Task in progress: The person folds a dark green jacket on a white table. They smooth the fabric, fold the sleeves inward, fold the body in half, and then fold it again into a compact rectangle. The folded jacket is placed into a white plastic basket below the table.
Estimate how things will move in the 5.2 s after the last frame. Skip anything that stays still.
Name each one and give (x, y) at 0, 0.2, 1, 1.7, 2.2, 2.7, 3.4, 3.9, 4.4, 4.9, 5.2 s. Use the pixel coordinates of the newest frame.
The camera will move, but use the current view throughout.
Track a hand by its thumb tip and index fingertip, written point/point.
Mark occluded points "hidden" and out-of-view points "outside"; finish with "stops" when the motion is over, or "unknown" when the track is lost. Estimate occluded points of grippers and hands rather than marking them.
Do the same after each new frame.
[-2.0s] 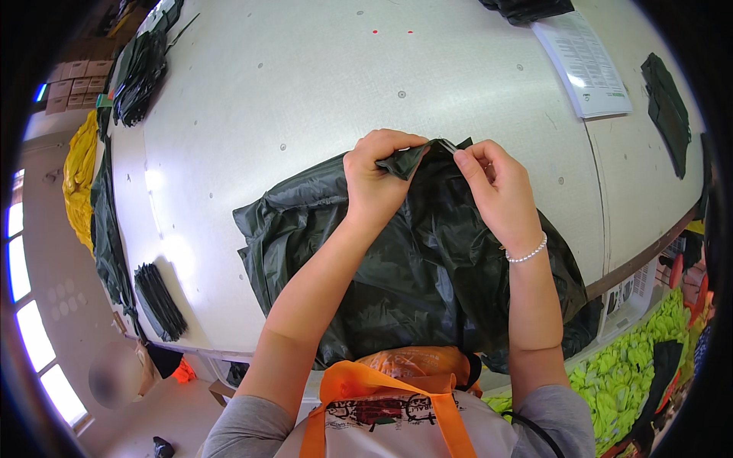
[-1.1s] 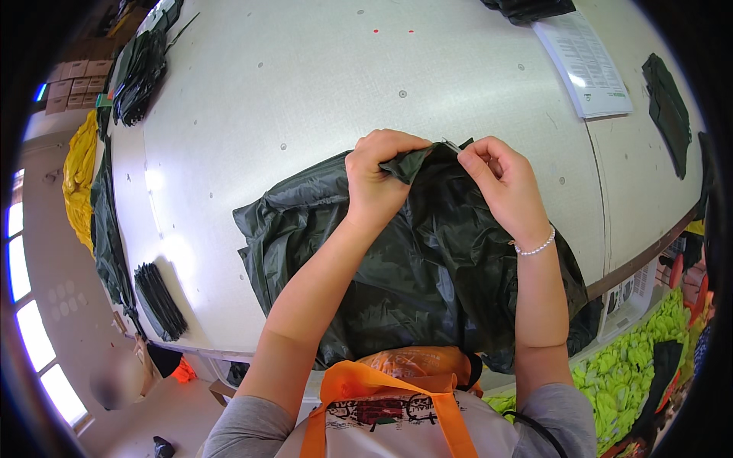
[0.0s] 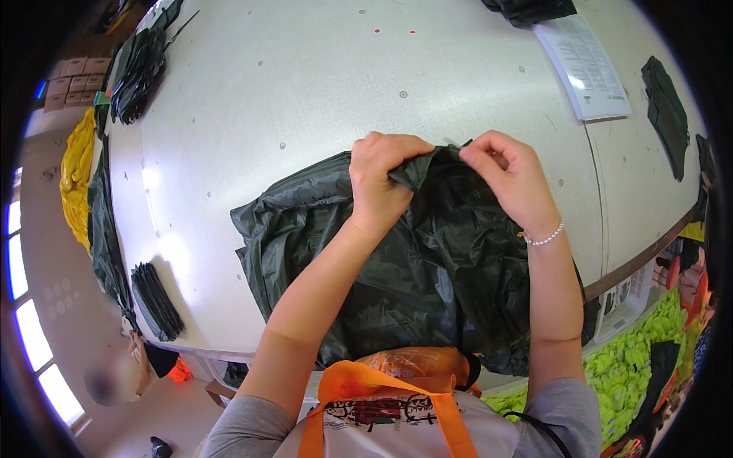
dark green jacket: (415, 258) (411, 236) (373, 310) outside outside (270, 385) (292, 248) (282, 321) (307, 258) (300, 289) (322, 267)
small red-handled thread snips: (458, 148) (578, 141) (609, 220) stops
left hand: (419, 157)/(418, 141) (375, 194)/(351, 176) (416, 365)/(429, 316) outside unknown
right hand: (468, 150)/(476, 159) (572, 141)/(579, 144) (467, 231)/(461, 215) unknown

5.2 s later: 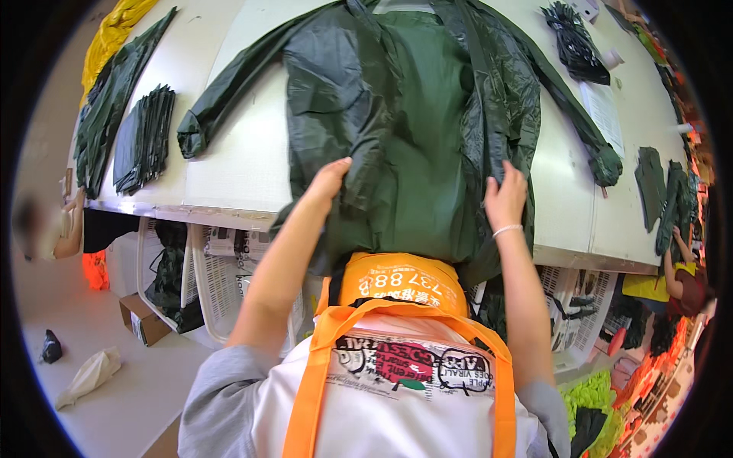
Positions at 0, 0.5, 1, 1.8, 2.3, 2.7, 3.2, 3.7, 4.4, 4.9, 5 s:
left hand: (347, 157)/(357, 160) (366, 212)/(350, 219) (381, 233)/(367, 252) (383, 205)/(383, 207) (415, 210)/(418, 213) (422, 216)/(422, 218) (399, 193)/(400, 192) (417, 212)/(417, 219) (395, 206)/(401, 207) (400, 184)/(405, 187) (408, 188)/(411, 191)
right hand: (495, 178)/(504, 164) (389, 183)/(384, 182) (383, 198)/(388, 203) (519, 200)/(529, 197) (432, 211)/(437, 208) (451, 195)/(451, 179) (456, 169)/(458, 177) (429, 178)/(430, 185) (430, 228)/(450, 205) (434, 185)/(442, 190) (429, 190)/(439, 200)

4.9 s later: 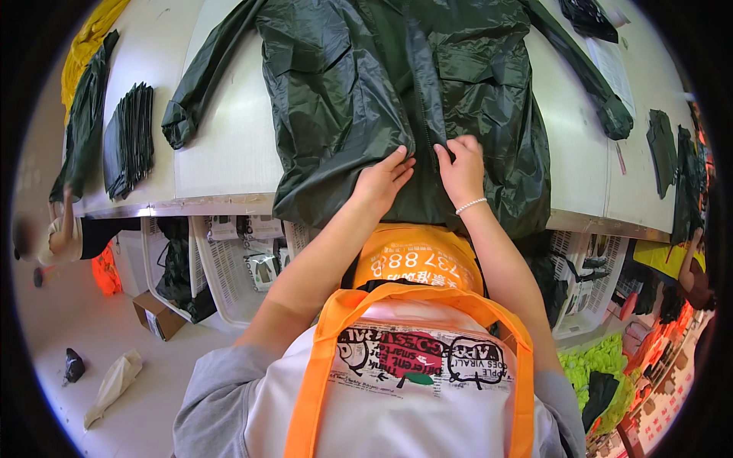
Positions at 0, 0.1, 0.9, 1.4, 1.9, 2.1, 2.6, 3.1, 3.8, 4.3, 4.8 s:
left hand: (399, 148)/(405, 150) (408, 151)/(412, 154) (419, 155)/(420, 161) (420, 156)/(422, 161) (416, 169)/(419, 175) (415, 170)/(419, 176) (414, 183)/(401, 209) (411, 216)/(405, 206) (417, 214)/(422, 225) (400, 247)/(391, 267) (379, 210)/(367, 230)
right hand: (437, 146)/(447, 151) (432, 152)/(444, 163) (431, 171)/(435, 173) (431, 182)/(430, 185) (435, 176)/(432, 179) (434, 176)/(431, 179) (427, 180)/(429, 183) (425, 211)/(425, 204) (431, 214)/(432, 200) (402, 43)/(408, 39) (401, 18)/(408, 15)

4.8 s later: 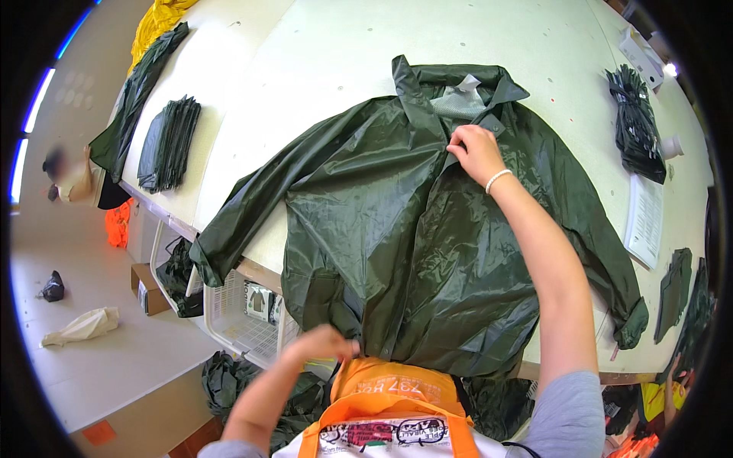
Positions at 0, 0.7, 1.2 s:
dark green jacket: (418, 223) (434, 183) (437, 196)
left hand: (357, 341)/(344, 347) (401, 63)/(387, 74) (464, 74)/(456, 54)
right hand: (450, 146)/(459, 145) (464, 158)/(471, 157) (471, 177)/(480, 176)

